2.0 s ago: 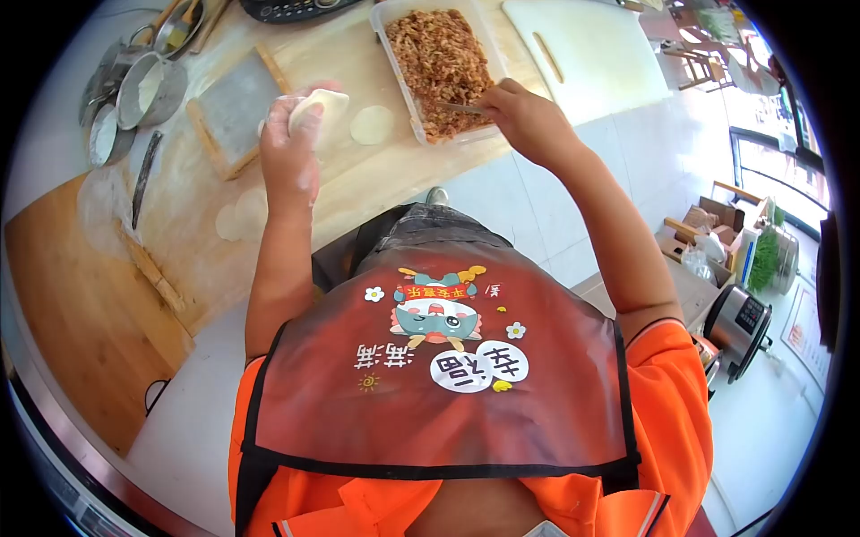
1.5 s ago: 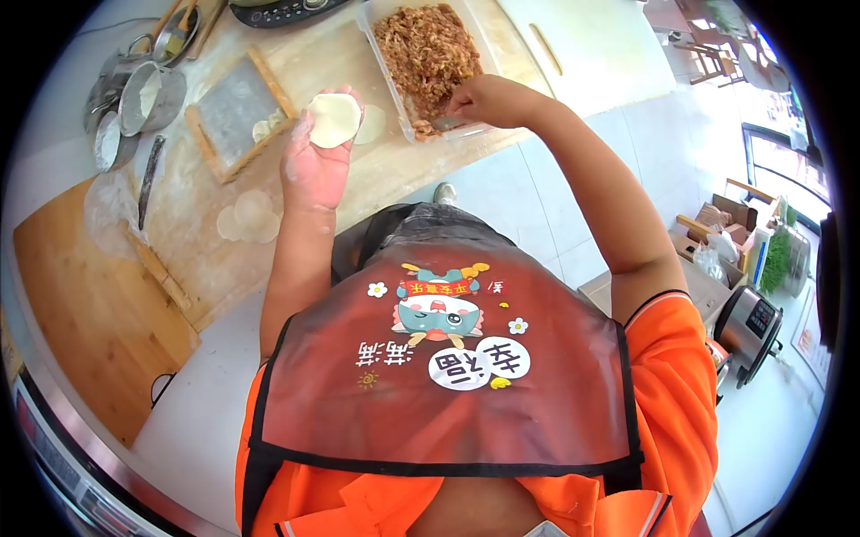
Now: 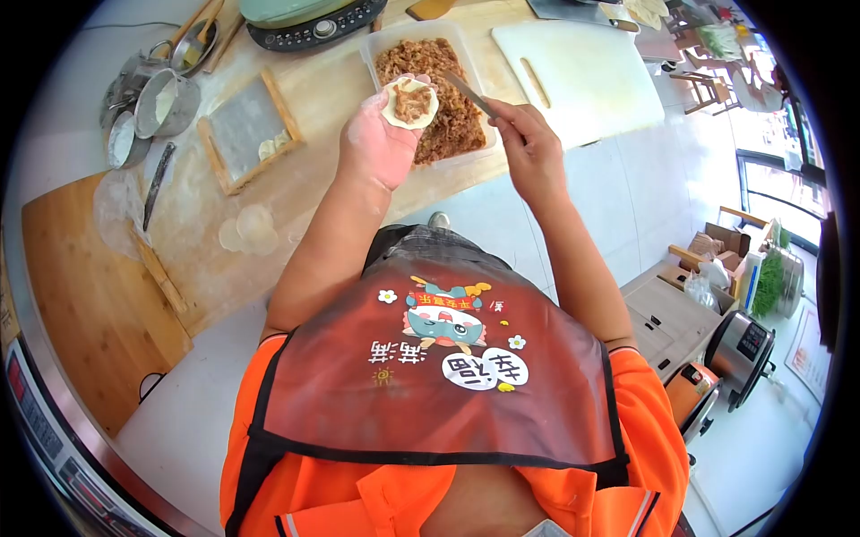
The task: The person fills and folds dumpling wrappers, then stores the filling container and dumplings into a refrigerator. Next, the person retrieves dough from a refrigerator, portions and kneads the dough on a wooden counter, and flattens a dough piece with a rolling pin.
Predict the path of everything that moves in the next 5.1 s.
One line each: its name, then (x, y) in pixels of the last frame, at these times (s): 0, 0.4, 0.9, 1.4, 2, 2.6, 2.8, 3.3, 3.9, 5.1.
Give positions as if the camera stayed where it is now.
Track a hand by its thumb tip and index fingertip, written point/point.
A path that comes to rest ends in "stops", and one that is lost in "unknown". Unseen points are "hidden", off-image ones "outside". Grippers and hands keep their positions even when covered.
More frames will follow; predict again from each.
metal filling spatula: (473, 97) (470, 102) (479, 109) (533, 145) (582, 185) (530, 148) (512, 137) (464, 110) (407, 96) (376, 44)
round dumpling wrapper: (410, 103) (409, 102) (422, 101) (492, 98) (532, 111) (401, 115) (381, 133) (412, 119) (417, 141) (353, 153)
left hand: (384, 93)/(410, 79) (384, 90)/(408, 76) (397, 88)/(426, 79) (481, 76)/(501, 81) (524, 88)/(541, 97) (377, 87)/(421, 88) (361, 114)/(396, 106) (382, 104)/(419, 95) (416, 119)/(442, 113) (370, 149)/(384, 121)
right hand: (499, 125)/(488, 106) (491, 126)/(484, 104) (507, 133)/(496, 109) (550, 180)/(542, 173) (584, 216)/(580, 208) (513, 135)/(506, 127) (526, 136)/(511, 128) (500, 138)/(495, 137) (440, 141)/(448, 130) (387, 144)/(393, 130)

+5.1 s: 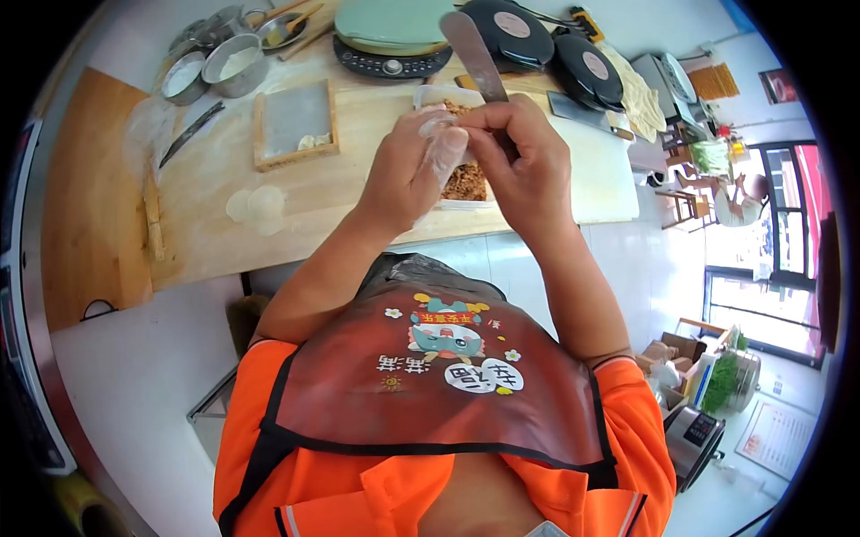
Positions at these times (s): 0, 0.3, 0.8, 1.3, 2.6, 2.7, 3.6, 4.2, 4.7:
metal filling spatula: (484, 74) (476, 60) (490, 34) (366, 40) (430, 77) (448, 70) (497, 165) (513, 160) (443, 161)
round dumpling wrapper: (441, 129) (471, 123) (479, 139) (382, 120) (291, 148) stops
round dumpling wrapper: hidden hidden hidden hidden (383, 177) (383, 177) (383, 177) (383, 177) (394, 159)
left hand: (451, 131)/(455, 126) (446, 90)/(474, 101) (455, 98)/(493, 112) (371, 97)/(367, 80) (290, 142)/(288, 139) (292, 143)/(289, 140) (255, 196)/(248, 190) (368, 174)/(358, 166) (387, 154)/(386, 153)
right hand: (464, 131)/(471, 125) (494, 95)/(458, 90) (491, 103)/(458, 91) (404, 68)/(376, 58) (445, 80)/(436, 59) (458, 76)/(451, 53) (489, 176)/(501, 187) (522, 176)/(522, 170) (439, 177)/(441, 186)

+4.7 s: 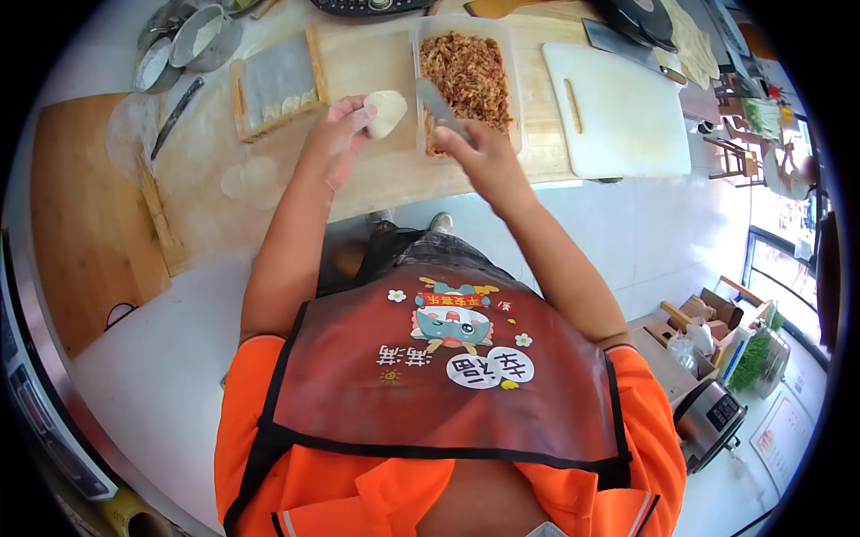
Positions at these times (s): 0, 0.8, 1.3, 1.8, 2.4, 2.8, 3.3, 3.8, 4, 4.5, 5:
metal filling spatula: (445, 113) (484, 129) (458, 146) (494, 131) (471, 110) (477, 133) (479, 126) (505, 121) (523, 133) (519, 58) outside
round dumpling wrapper: (384, 114) (359, 98) (347, 103) (392, 103) (434, 88) (372, 105) (372, 109) (464, 91) (474, 96) (510, 142) (378, 103)
left hand: (376, 109)/(377, 106) (343, 95)/(355, 78) (323, 98)/(346, 82) (371, 94)/(392, 80) (410, 78)/(434, 65) (339, 92)/(374, 84) (341, 94)/(376, 87) (429, 67)/(468, 61) (447, 67)/(483, 67) (522, 116)/(541, 116) (378, 136)/(417, 8)
right hand: (439, 136)/(447, 142) (512, 137)/(504, 129) (476, 142)/(472, 144) (508, 130)/(488, 125) (510, 148)/(488, 120) (498, 144)/(488, 141) (499, 129)/(486, 127) (538, 147)/(529, 132) (545, 156)/(542, 148) (520, 127)/(533, 119) (432, 61)/(444, 51)

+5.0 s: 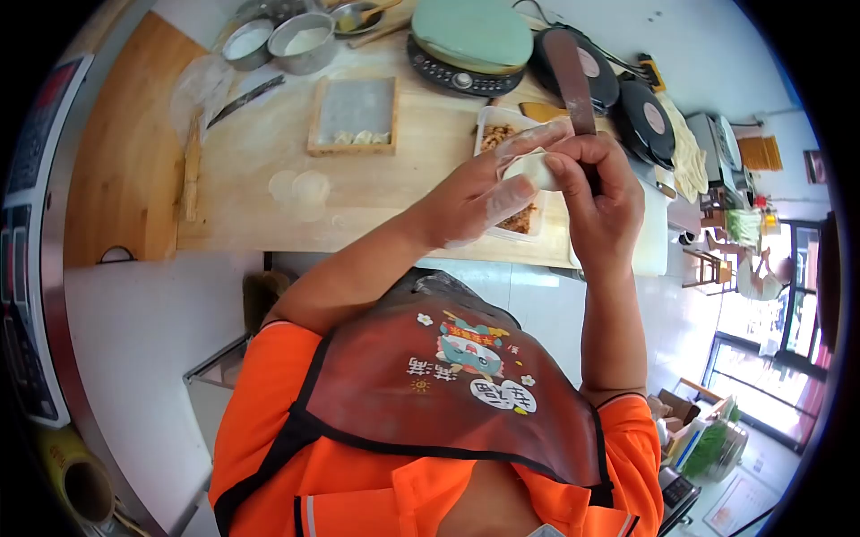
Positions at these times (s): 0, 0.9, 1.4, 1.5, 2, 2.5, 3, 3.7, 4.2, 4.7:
metal filling spatula: (575, 94) (503, 96) (520, 88) (492, 84) (428, 169) (438, 195) stops
round dumpling wrapper: (533, 170) (519, 165) (503, 214) (486, 213) (323, 129) (326, 139) stops
clear plastic container of meat filling: (511, 172) (511, 172) (511, 172) (511, 172) (511, 172) (511, 172) (503, 177) (490, 226) (387, 343) (343, 409)
stainless steel refrigerator door: hidden hidden hidden hidden hidden hidden hidden (424, 261) (424, 261) (466, 294)
left hand: (541, 187)/(554, 125) (507, 135)/(530, 144) (494, 169)/(523, 178) (468, 153)/(508, 171) (324, 118)/(321, 117) (327, 132)/(325, 126) (461, 241)/(467, 242) (479, 275)/(482, 274) (397, 409)/(401, 399) (379, 461)/(376, 445)
right hand: (551, 157)/(559, 155) (540, 139)/(506, 127) (530, 179)/(484, 144) (499, 167)/(460, 139) (416, 193)/(425, 189) (440, 197)/(449, 181) (537, 207)/(541, 217) (522, 265)/(532, 270) (482, 238)/(474, 234) (460, 272)/(456, 260)

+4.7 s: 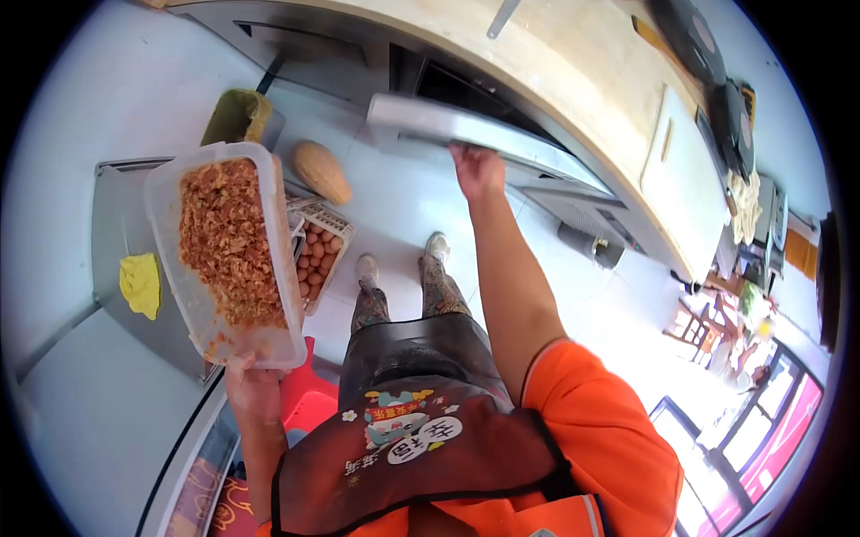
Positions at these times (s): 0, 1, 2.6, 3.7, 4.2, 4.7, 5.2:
clear plastic container of meat filling: (228, 252) (444, 192) (470, 94) hidden hidden hidden hidden
stainless steel refrigerator door: (484, 145) (539, 267) (544, 263) (491, 91) hidden hidden hidden
left hand: (245, 356)/(254, 330) (418, 222)/(422, 227) (441, 155)/(438, 164) outside outside outside outside
right hand: (475, 148)/(475, 134) (564, 338)/(587, 336) (560, 346)/(571, 345) (457, 146)/(450, 134) (475, 57)/(462, 55) outside outside

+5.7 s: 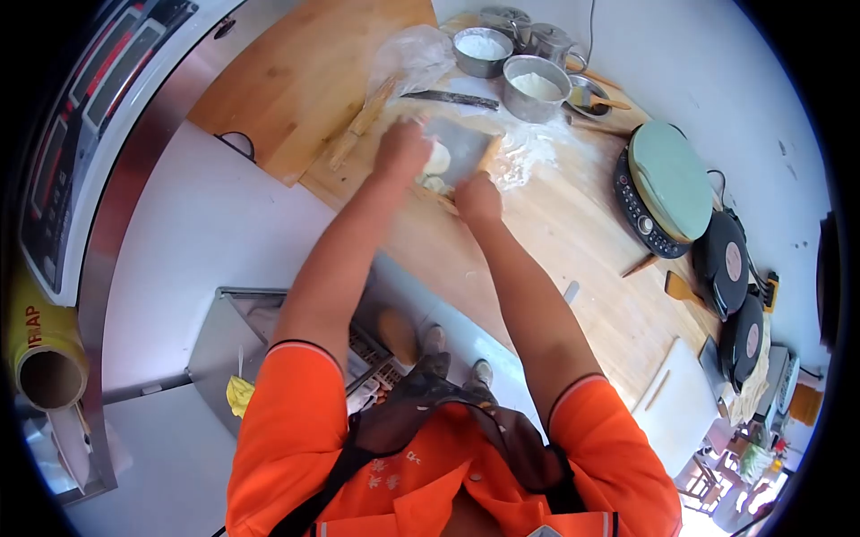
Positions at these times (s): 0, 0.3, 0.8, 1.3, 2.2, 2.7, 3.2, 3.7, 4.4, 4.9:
stack of dumpling wrappers: (435, 158) (391, 146) hidden hidden hidden hidden hidden hidden hidden hidden
wood-framed dumpling tray: (454, 154) (407, 147) hidden hidden hidden hidden hidden hidden hidden hidden
left hand: (429, 139)/(422, 130) (343, 220)/(359, 228) (386, 424)/(364, 414) outside outside unknown
right hand: (463, 181)/(475, 184) (394, 211)/(401, 194) (347, 374)/(319, 352) outside outside outside unknown

